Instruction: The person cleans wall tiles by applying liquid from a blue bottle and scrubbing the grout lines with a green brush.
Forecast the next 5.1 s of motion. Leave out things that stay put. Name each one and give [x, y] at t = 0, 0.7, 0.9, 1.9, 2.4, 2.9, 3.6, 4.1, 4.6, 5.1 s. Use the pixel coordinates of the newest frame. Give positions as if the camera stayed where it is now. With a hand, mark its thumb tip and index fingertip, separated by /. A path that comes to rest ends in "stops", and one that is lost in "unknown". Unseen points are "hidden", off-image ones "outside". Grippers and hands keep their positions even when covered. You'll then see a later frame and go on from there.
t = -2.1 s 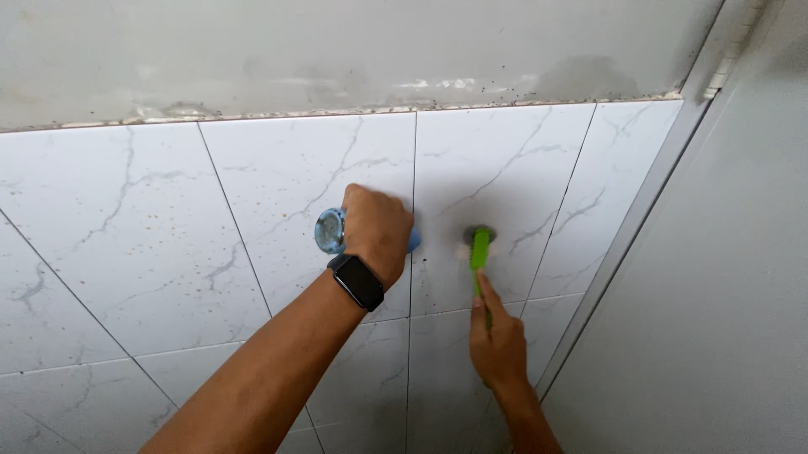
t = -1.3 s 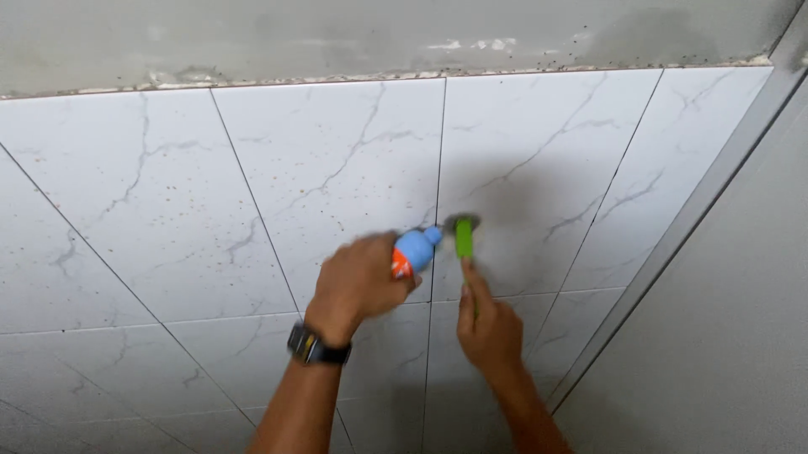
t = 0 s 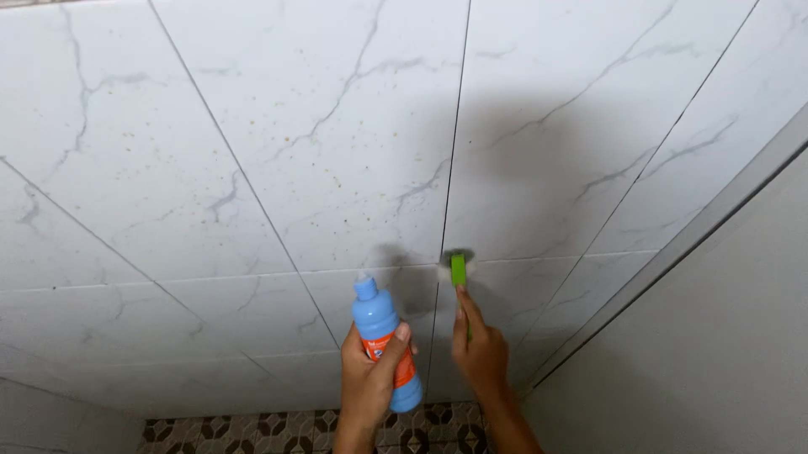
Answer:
blue bottle with orange label: [386, 348] [384, 355] [390, 357] [372, 324] [366, 335] [382, 351] [396, 351] [386, 363] [376, 362] [377, 363]
green scrub brush: [461, 288] [454, 293] [466, 206] [451, 292] [456, 226] [510, 171] [476, 181] [478, 188] [467, 293] [446, 302]
left hand: [405, 329]/[400, 331] [402, 340]/[397, 322] [407, 340]/[402, 323] [387, 303]/[383, 286] [380, 314]/[373, 296] [397, 331]/[390, 310] [411, 335]/[405, 315] [404, 342]/[397, 328] [395, 344]/[392, 330] [394, 342]/[390, 325]
right hand: [461, 312]/[464, 285] [453, 318]/[454, 293] [462, 242]/[467, 210] [453, 313]/[453, 285] [455, 256]/[459, 223] [503, 215]/[509, 186] [468, 221]/[477, 185] [474, 223]/[488, 178] [468, 314]/[474, 290] [445, 327]/[450, 298]

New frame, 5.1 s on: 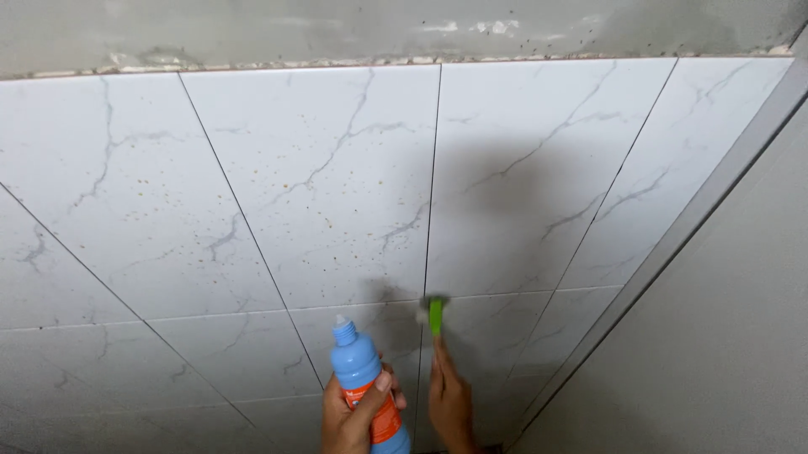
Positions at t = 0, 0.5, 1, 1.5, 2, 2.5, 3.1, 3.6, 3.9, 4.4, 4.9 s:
blue bottle with orange label: [370, 395] [371, 394] [391, 390] [388, 382] [394, 380] [409, 383] [407, 386] [403, 372] [405, 372] [397, 373] [397, 376]
green scrub brush: [437, 338] [455, 221] [458, 215] [456, 318] [460, 301] [491, 206] [501, 197] [493, 256] [490, 269] [535, 179] [509, 300]
left hand: [386, 374]/[383, 358] [390, 380]/[383, 360] [411, 378]/[405, 360] [408, 372]/[405, 352] [414, 369]/[411, 351] [428, 370]/[425, 353] [422, 365]/[420, 351] [417, 350]/[414, 343] [419, 345]/[415, 336] [410, 348]/[407, 336] [406, 348]/[407, 339]
right hand: [435, 363]/[440, 335] [454, 259]/[462, 224] [456, 248]/[466, 215] [454, 283]/[463, 251] [458, 330]/[466, 301] [487, 238]/[503, 206] [496, 232]/[508, 201] [492, 283]/[502, 256] [487, 296]/[499, 268] [526, 222]/[540, 194] [507, 323]/[515, 300]

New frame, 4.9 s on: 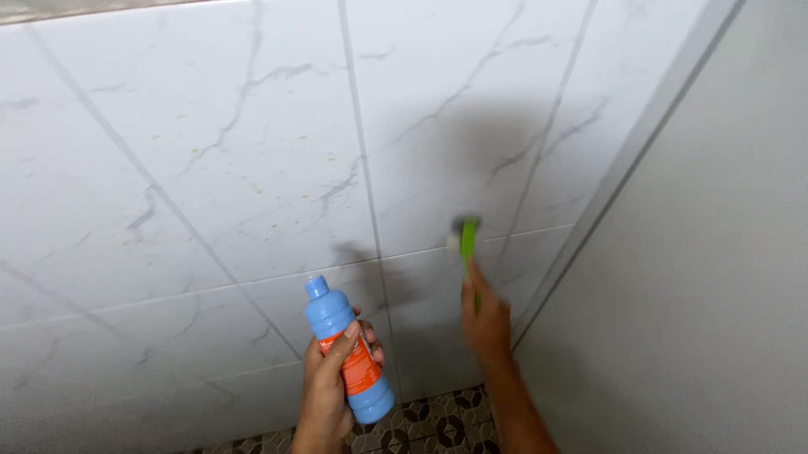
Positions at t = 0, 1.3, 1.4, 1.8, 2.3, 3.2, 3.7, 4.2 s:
blue bottle with orange label: [348, 353] [360, 347] [354, 356] [371, 349] [365, 354] [363, 354] [315, 392] [349, 338]
green scrub brush: [468, 260] [504, 284] [511, 278] [554, 159] [529, 185] [457, 221] [497, 248] [483, 250]
left hand: [354, 324]/[359, 313] [365, 330]/[367, 304] [362, 339]/[364, 310] [380, 336]/[382, 310] [375, 338]/[376, 316] [374, 337]/[374, 318] [321, 366]/[323, 347] [370, 316]/[356, 307]
right hand: [467, 283]/[476, 259] [504, 301]/[510, 277] [514, 293]/[520, 272] [551, 191]/[565, 162] [529, 212]/[537, 185] [456, 248]/[462, 220] [489, 266]/[505, 245] [472, 274]/[485, 249]

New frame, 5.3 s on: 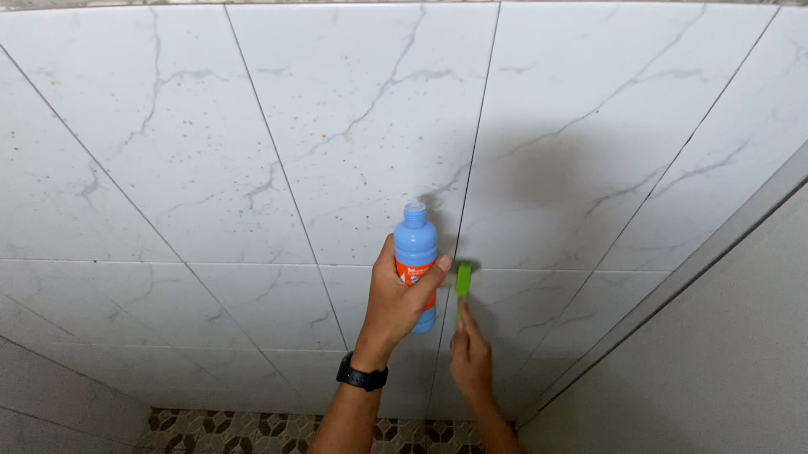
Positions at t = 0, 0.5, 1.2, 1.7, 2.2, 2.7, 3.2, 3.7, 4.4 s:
blue bottle with orange label: [415, 270] [411, 272] [417, 284] [431, 297] [420, 289] [421, 287] [426, 278] [413, 278] [407, 276]
green scrub brush: [462, 299] [455, 276] [483, 289] [484, 225] [476, 205] [476, 259] [461, 306] [467, 258] [459, 295]
left hand: [447, 261]/[428, 253] [440, 263]/[424, 251] [445, 274]/[431, 257] [458, 287]/[444, 275] [446, 277]/[433, 261] [449, 276]/[436, 264] [455, 271]/[442, 262] [440, 267]/[427, 253] [430, 259]/[419, 256]
right hand: [459, 329]/[463, 302] [457, 302]/[456, 276] [483, 321]/[489, 297] [462, 270]/[463, 274] [480, 242]/[457, 257] [477, 289]/[463, 311] [463, 326]/[454, 355] [473, 283]/[462, 317] [463, 319]/[452, 346]

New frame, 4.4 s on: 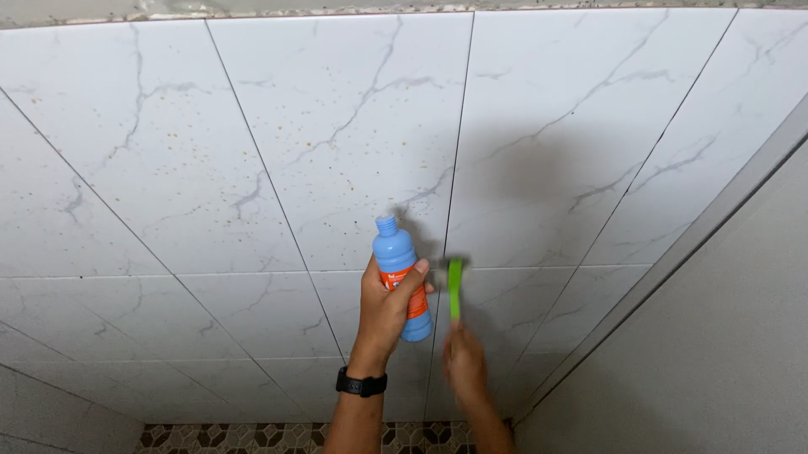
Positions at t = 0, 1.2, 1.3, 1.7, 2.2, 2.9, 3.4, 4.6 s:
blue bottle with orange label: [401, 279] [408, 305] [410, 307] [413, 303] [402, 299] [406, 291] [405, 289] [404, 297]
green scrub brush: [454, 298] [471, 189] [465, 239] [469, 220] [451, 304] [455, 281] [462, 223] [486, 198]
left hand: [424, 261]/[414, 259] [430, 289]/[421, 285] [430, 289]/[421, 284] [434, 288]/[424, 279] [425, 284]/[415, 277] [428, 279]/[417, 268] [428, 279]/[417, 270] [425, 281]/[414, 276]
right hand: [458, 321]/[449, 348] [477, 221]/[465, 257] [471, 262]/[461, 297] [473, 255]/[458, 264] [448, 333]/[452, 307] [450, 310]/[459, 283] [456, 256]/[466, 225] [478, 232]/[488, 200]

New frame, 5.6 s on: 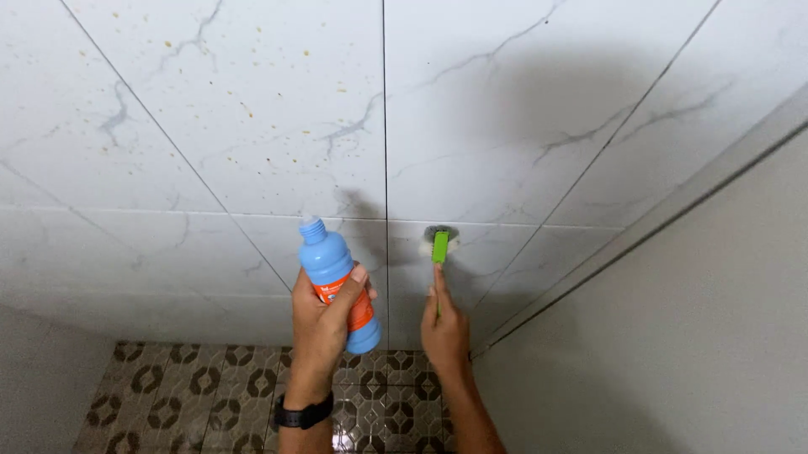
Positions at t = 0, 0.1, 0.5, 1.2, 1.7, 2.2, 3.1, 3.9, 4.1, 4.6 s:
blue bottle with orange label: [340, 286] [335, 288] [325, 284] [299, 267] [303, 289] [315, 292] [390, 268] [418, 253] [442, 202] [441, 141]
green scrub brush: [438, 266] [444, 245] [450, 198] [400, 196] [398, 127] [419, 244] [527, 136] [529, 200] [503, 259] [499, 247]
left hand: [361, 270]/[352, 267] [354, 269]/[344, 263] [344, 268]/[338, 262] [334, 256]/[320, 228] [333, 270]/[316, 251] [349, 276]/[335, 253] [422, 261]/[407, 241] [452, 256]/[427, 220] [458, 227]/[433, 169] [433, 171]/[441, 161]
right hand: [432, 291]/[443, 263] [436, 274]/[450, 243] [439, 232]/[456, 196] [391, 238]/[404, 195] [380, 184]/[397, 130] [406, 277]/[421, 242] [504, 191]/[530, 143] [513, 237]/[532, 197] [494, 287]/[508, 257] [491, 277]/[506, 244]

